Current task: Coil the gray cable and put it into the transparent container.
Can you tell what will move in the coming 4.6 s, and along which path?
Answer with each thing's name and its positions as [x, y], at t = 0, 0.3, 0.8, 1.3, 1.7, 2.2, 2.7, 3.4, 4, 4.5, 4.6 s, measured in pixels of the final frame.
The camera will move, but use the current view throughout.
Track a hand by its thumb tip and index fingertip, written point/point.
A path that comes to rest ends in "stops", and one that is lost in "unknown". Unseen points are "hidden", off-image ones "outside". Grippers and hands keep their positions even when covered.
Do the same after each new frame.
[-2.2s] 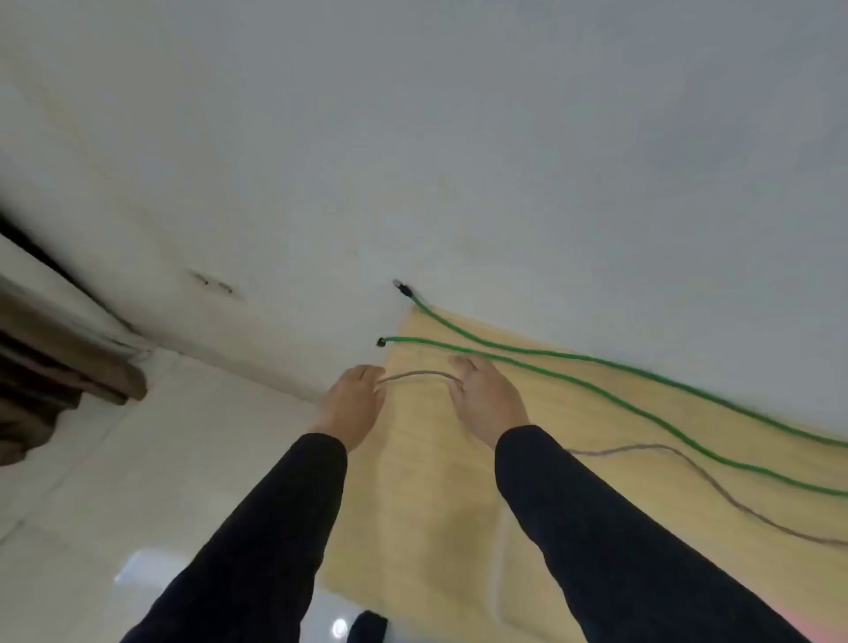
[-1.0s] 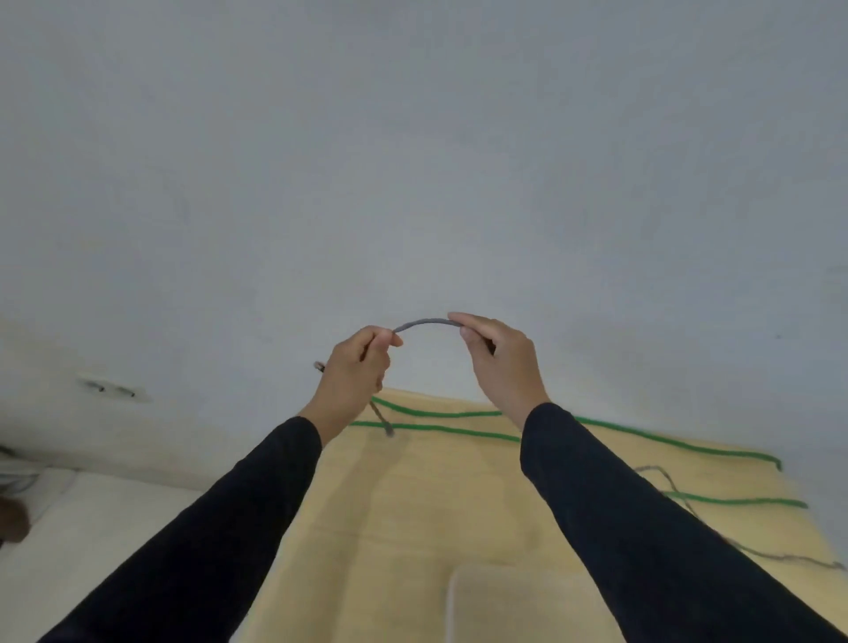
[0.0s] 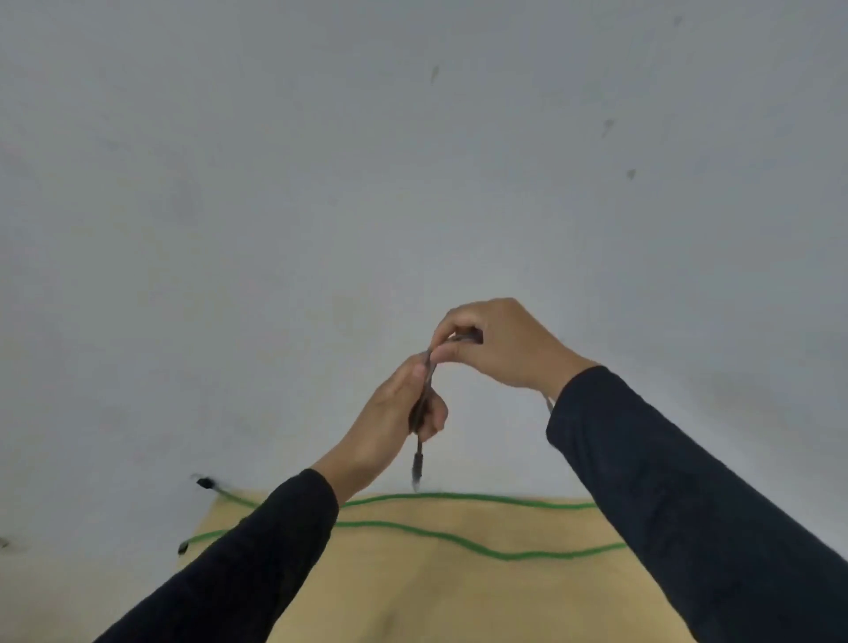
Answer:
gray cable: [424, 391] [408, 297] [412, 387] [341, 265] [415, 386] [337, 263] [407, 360] [399, 340] [337, 294] [401, 371] [403, 369]
left hand: [422, 359]/[454, 355] [389, 297]/[436, 286] [409, 363]/[442, 363] [321, 250]/[358, 233] [405, 365]/[449, 377] [317, 249]/[360, 233] [402, 334]/[427, 379] [358, 302]/[422, 317] [289, 277]/[341, 260] [379, 335]/[414, 368] [376, 323]/[417, 355]
right hand: [429, 349]/[433, 352] [445, 314]/[429, 314] [408, 348]/[412, 350] [397, 384]/[379, 392] [419, 336]/[421, 340] [403, 379]/[383, 376] [421, 322]/[416, 315] [431, 309]/[403, 311] [380, 391]/[365, 380] [397, 343]/[408, 330] [402, 327]/[397, 313]

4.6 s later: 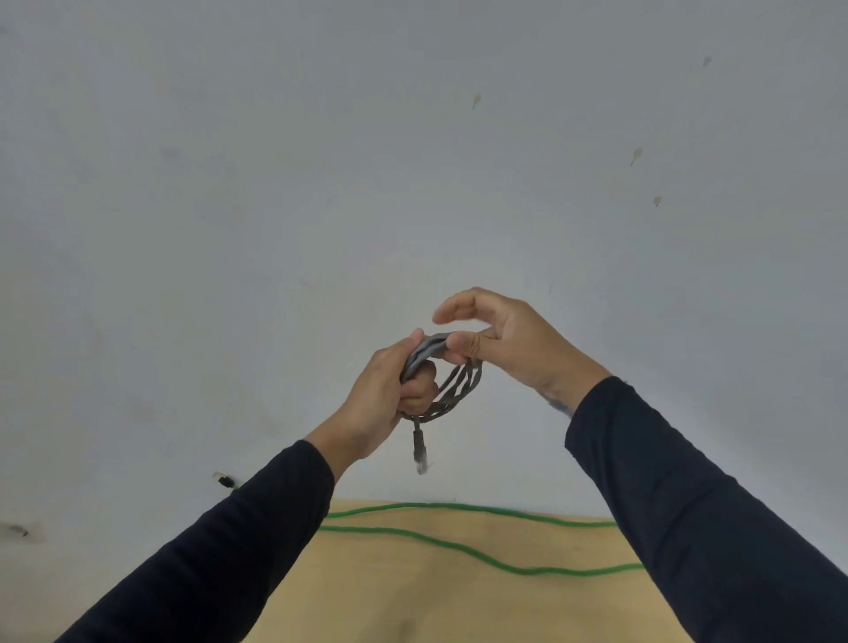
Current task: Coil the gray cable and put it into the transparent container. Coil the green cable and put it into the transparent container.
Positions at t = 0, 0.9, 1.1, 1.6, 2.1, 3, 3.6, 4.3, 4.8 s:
gray cable: [443, 374] [418, 379] [438, 388] [420, 365] [408, 428] outside outside outside outside
left hand: [418, 329]/[457, 361] [385, 333]/[418, 340] [404, 345]/[435, 352] [382, 327]/[411, 329] [369, 400]/[395, 394] outside outside [286, 632]/[282, 621] [208, 543]/[213, 522]
right hand: [444, 334]/[439, 321] [475, 348]/[466, 351] [481, 332]/[476, 338] [451, 354]/[430, 369] [425, 420]/[426, 395] outside outside outside/[345, 607] [263, 533]/[269, 506]

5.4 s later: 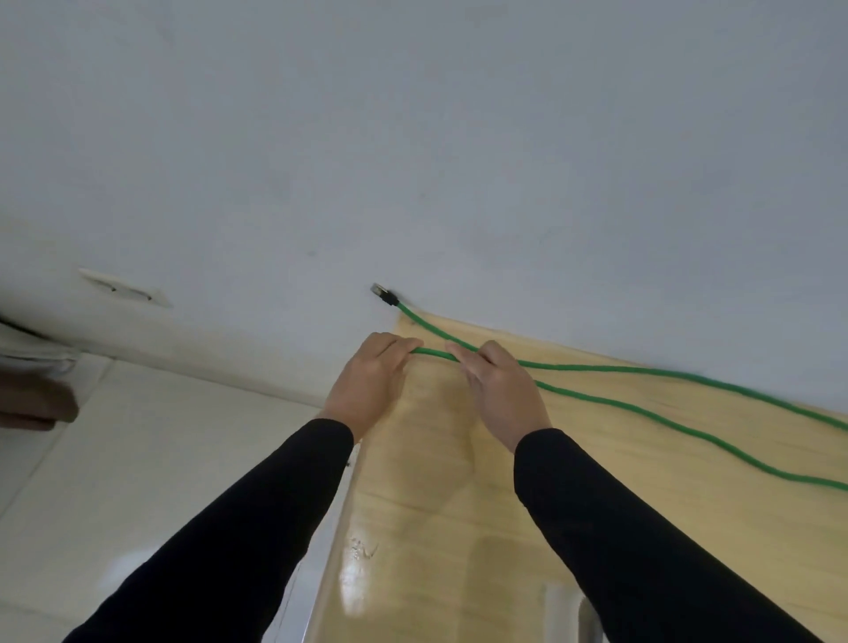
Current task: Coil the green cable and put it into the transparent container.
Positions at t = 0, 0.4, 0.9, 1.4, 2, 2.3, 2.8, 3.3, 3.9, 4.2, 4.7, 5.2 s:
green cable: [616, 404] [536, 241] [805, 268] outside outside outside outside outside outside outside outside outside
left hand: [405, 357]/[414, 343] [501, 257]/[528, 269] outside unknown
right hand: [467, 372]/[451, 344] [639, 275]/[619, 237] outside unknown

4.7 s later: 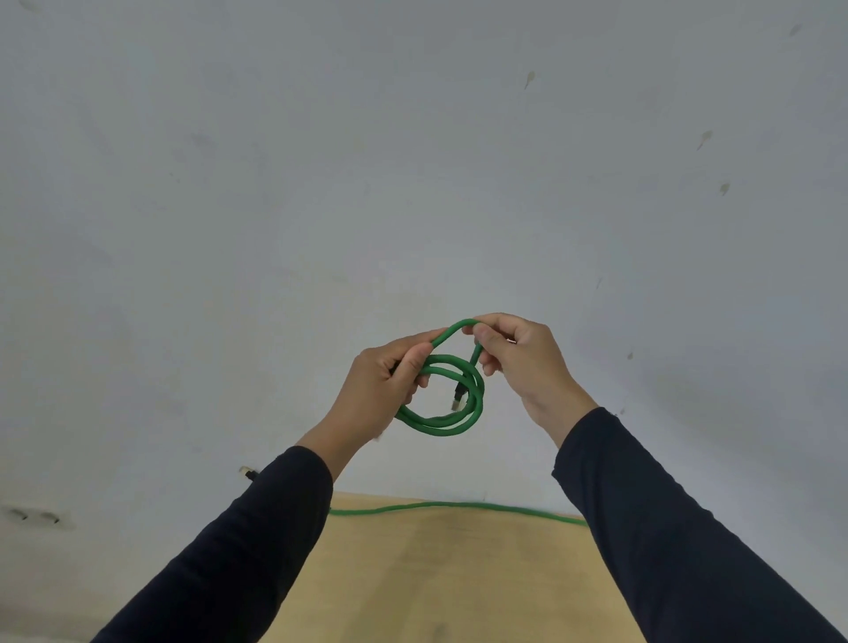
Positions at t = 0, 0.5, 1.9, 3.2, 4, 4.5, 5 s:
green cable: [444, 388] [421, 378] outside outside hidden hidden hidden
green cable: [464, 504] [464, 504] [464, 504] [464, 504] [418, 507] [418, 475] [398, 350]
left hand: [422, 345]/[449, 329] [389, 334]/[415, 328] outside [307, 522]/[305, 503] [297, 517]/[304, 505] [296, 462]/[307, 462] [357, 389]/[373, 404]
right hand: [478, 326]/[462, 329] [455, 363]/[427, 371] outside [414, 533]/[418, 500] [344, 521]/[343, 506] [348, 465]/[343, 454] [438, 354]/[426, 337]

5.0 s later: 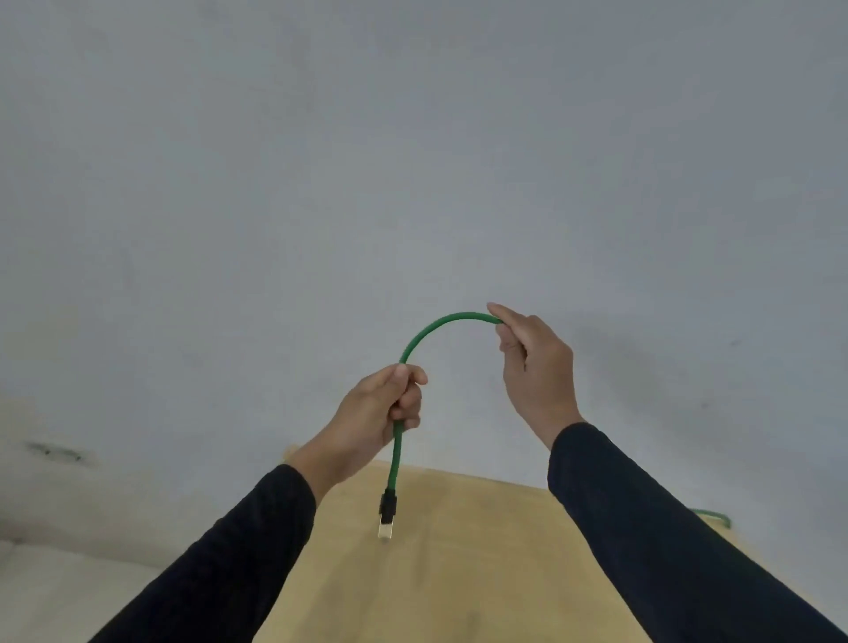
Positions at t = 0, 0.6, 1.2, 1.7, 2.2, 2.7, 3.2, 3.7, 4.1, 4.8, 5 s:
green cable: [450, 317] [472, 439] [612, 313] [596, 317] [476, 260] [564, 373] [575, 346] [548, 284] [540, 374] [471, 276] [498, 307]
left hand: [405, 363]/[425, 384] [410, 244]/[429, 200] [568, 328]/[583, 387] [520, 266]/[559, 308] [398, 165]/[433, 168] [508, 302]/[545, 347] [500, 251]/[563, 302] [442, 234]/[512, 251] [484, 261]/[512, 340] [384, 243]/[420, 263] [418, 262]/[446, 289]
right hand: [505, 327]/[490, 304] [487, 425]/[465, 412] [573, 278]/[559, 262] [577, 267]/[539, 273] [464, 383]/[446, 373] [543, 290]/[535, 280] [562, 276]/[523, 274] [542, 295]/[516, 282] [533, 316]/[501, 298] [496, 366]/[481, 362] [477, 362]/[484, 350]

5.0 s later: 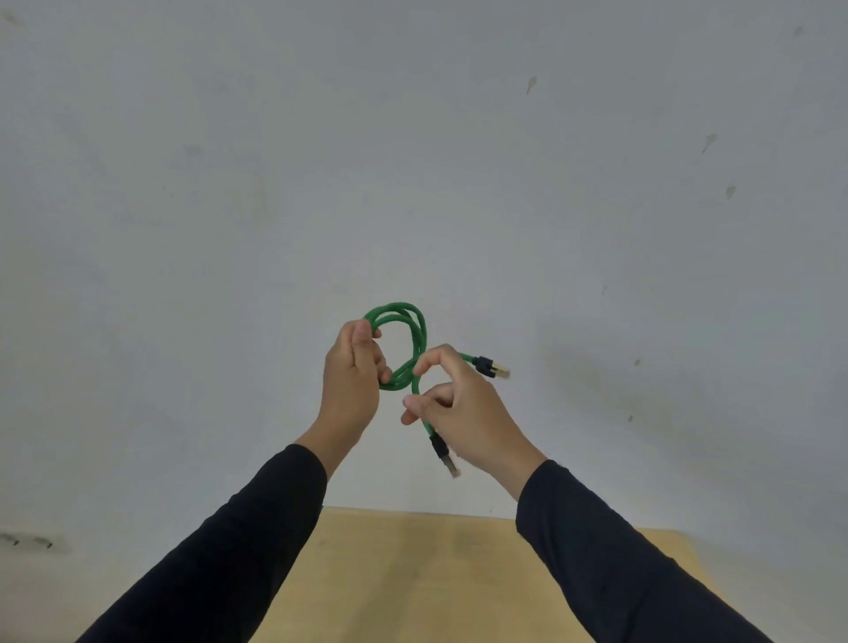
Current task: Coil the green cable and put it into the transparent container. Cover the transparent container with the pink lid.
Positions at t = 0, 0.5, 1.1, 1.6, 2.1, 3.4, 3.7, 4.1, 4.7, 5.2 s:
green cable: [400, 347] [422, 384] [428, 394] [425, 406] [429, 480] outside outside outside stops
left hand: [359, 320]/[383, 339] [384, 343]/[402, 373] [404, 348]/[411, 382] [394, 352]/[415, 380] [403, 423]/[430, 422] outside outside outside outside outside
right hand: [408, 393]/[413, 383] [450, 336]/[435, 348] [464, 356]/[423, 348] [446, 361]/[425, 342] [450, 451]/[428, 425] outside outside outside outside outside

